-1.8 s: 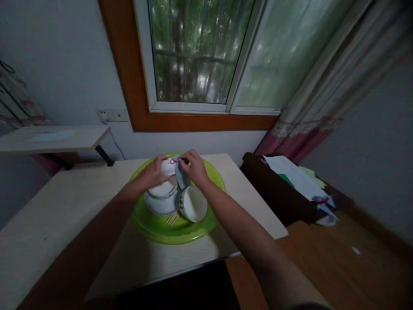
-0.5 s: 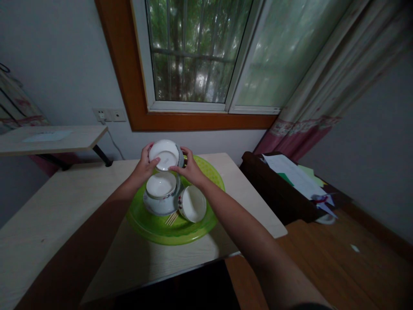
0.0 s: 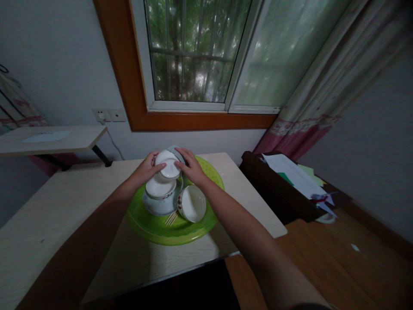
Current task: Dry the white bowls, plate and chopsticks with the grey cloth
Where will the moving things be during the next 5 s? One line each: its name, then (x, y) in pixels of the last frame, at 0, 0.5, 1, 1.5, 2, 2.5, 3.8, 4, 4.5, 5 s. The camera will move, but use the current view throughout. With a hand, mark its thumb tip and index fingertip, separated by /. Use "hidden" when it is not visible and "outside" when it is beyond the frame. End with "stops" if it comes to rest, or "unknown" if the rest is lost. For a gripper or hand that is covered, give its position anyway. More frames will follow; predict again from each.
white bowl with pink flower pattern: (168, 164) (164, 164) (159, 160) (161, 161) (164, 161) (160, 162) (163, 162) (163, 161) (167, 159) (167, 159)
grey cloth: (177, 155) (169, 156) (170, 157) (168, 167) (168, 168) (166, 172) (170, 181) (171, 180) (175, 174) (178, 176)
left hand: (166, 164)/(162, 154) (161, 160)/(158, 155) (156, 156)/(153, 153) (156, 156)/(156, 154) (151, 151)/(156, 149) (153, 152)/(152, 151) (155, 152)/(148, 152) (157, 154)/(149, 150) (166, 167)/(159, 153) (167, 172)/(158, 155)
right hand: (176, 162)/(174, 149) (173, 164)/(166, 156) (168, 169)/(164, 157) (165, 178)/(162, 158) (164, 177)/(164, 155) (163, 178)/(157, 162) (171, 165)/(174, 150) (172, 164)/(177, 148) (172, 166)/(179, 147) (184, 154)/(184, 152)

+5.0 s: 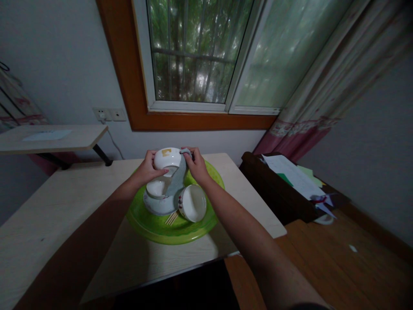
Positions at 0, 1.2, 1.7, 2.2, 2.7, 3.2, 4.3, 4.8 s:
grey cloth: (178, 176) (180, 175) (181, 171) (181, 171) (181, 173) (183, 169) (181, 169) (181, 159)
right hand: (185, 154)/(185, 152) (183, 154)/(184, 154) (183, 155)/(182, 153) (180, 157)/(182, 154) (182, 155)/(182, 154) (184, 154)/(188, 150) (179, 158)/(176, 152) (173, 166)/(179, 144)

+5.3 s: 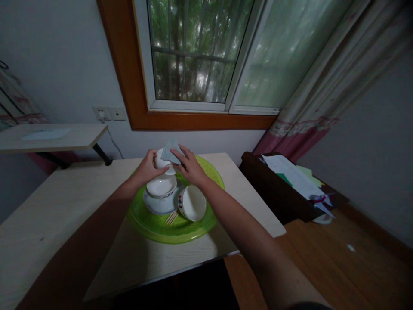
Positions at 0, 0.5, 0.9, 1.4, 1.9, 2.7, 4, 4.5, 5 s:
white bowl with pink flower pattern: (165, 160) (163, 158) (159, 149) (167, 155) (164, 160) (166, 154) (167, 153) (167, 158) (163, 160)
grey cloth: (170, 152) (171, 150) (177, 162) (182, 160) (169, 152) (181, 158) (183, 162) (175, 147) (165, 151)
left hand: (168, 168)/(160, 154) (167, 167)/(157, 154) (159, 158)/(146, 149) (165, 167)/(156, 154) (167, 167)/(158, 155) (165, 165)/(152, 153) (164, 164)/(154, 154) (168, 169)/(159, 155) (168, 169)/(158, 158)
right hand: (175, 165)/(171, 149) (170, 167)/(172, 146) (174, 161)/(176, 150) (173, 163)/(181, 144) (174, 165)/(169, 150) (176, 158)/(179, 147) (173, 162)/(181, 144) (174, 165)/(177, 145) (167, 170)/(167, 149)

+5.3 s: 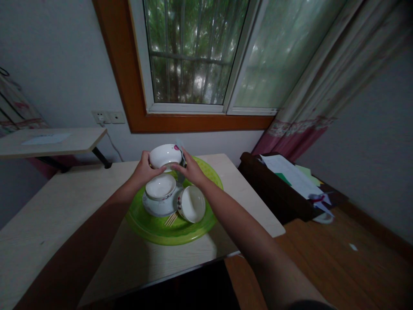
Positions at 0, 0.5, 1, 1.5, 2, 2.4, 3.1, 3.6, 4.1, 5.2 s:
white bowl with pink flower pattern: (165, 156) (166, 160) (162, 164) (164, 156) (167, 157) (166, 159) (156, 152) (165, 156) (159, 157) (168, 161)
grey cloth: (181, 155) (175, 151) (163, 157) (179, 158) (183, 160) (177, 151) (166, 151) (176, 148) (166, 152) (177, 153)
right hand: (171, 166)/(179, 145) (173, 167)/(176, 148) (166, 176)/(163, 156) (173, 164)/(178, 146) (173, 165)/(180, 148) (171, 168)/(178, 146) (169, 167)/(168, 148) (171, 166)/(178, 145) (169, 168)/(169, 148) (177, 160)/(178, 148)

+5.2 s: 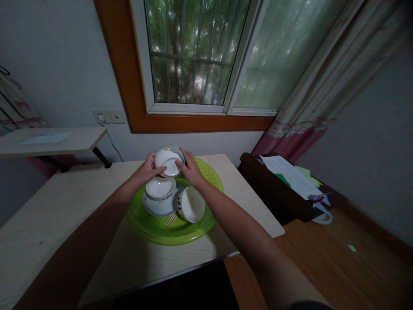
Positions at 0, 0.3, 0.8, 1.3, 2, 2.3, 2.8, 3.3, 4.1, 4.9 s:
white bowl with pink flower pattern: (168, 161) (165, 164) (168, 164) (162, 161) (158, 157) (157, 157) (158, 156) (159, 157) (168, 165) (174, 160)
grey cloth: (177, 153) (173, 152) (176, 153) (173, 151) (169, 156) (163, 159) (169, 162) (168, 168) (179, 169) (181, 178)
left hand: (166, 168)/(160, 157) (165, 166)/(159, 159) (165, 166)/(158, 148) (160, 164)/(156, 149) (156, 159)/(147, 147) (157, 162)/(149, 149) (155, 159)/(143, 148) (157, 161)/(145, 148) (168, 175)/(168, 162) (171, 177)/(171, 163)
right hand: (177, 160)/(178, 148) (176, 161)/(174, 149) (179, 158)/(177, 148) (178, 160)/(175, 149) (169, 168)/(169, 154) (165, 173)/(163, 158) (169, 169)/(170, 159) (172, 166)/(169, 165) (179, 157)/(177, 153) (188, 157)/(184, 150)

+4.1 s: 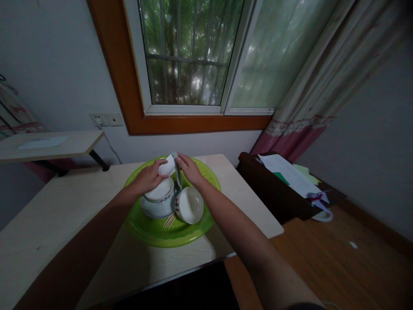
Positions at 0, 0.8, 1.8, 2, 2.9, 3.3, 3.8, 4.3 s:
grey cloth: (177, 170) (179, 179) (178, 181) (180, 180) (167, 172) (164, 171) (159, 170) (164, 167)
left hand: (166, 176)/(166, 163) (170, 178)/(169, 164) (155, 158)/(160, 159) (154, 158)/(157, 161) (156, 160)/(154, 160) (154, 157)/(150, 157) (157, 160)/(154, 159) (157, 160)/(152, 157)
right hand: (176, 158)/(175, 154) (186, 158)/(182, 151) (179, 158)/(174, 152) (180, 156)/(175, 156) (164, 173)/(164, 173) (166, 172)/(170, 175) (160, 184)/(158, 182) (160, 182)/(167, 175)

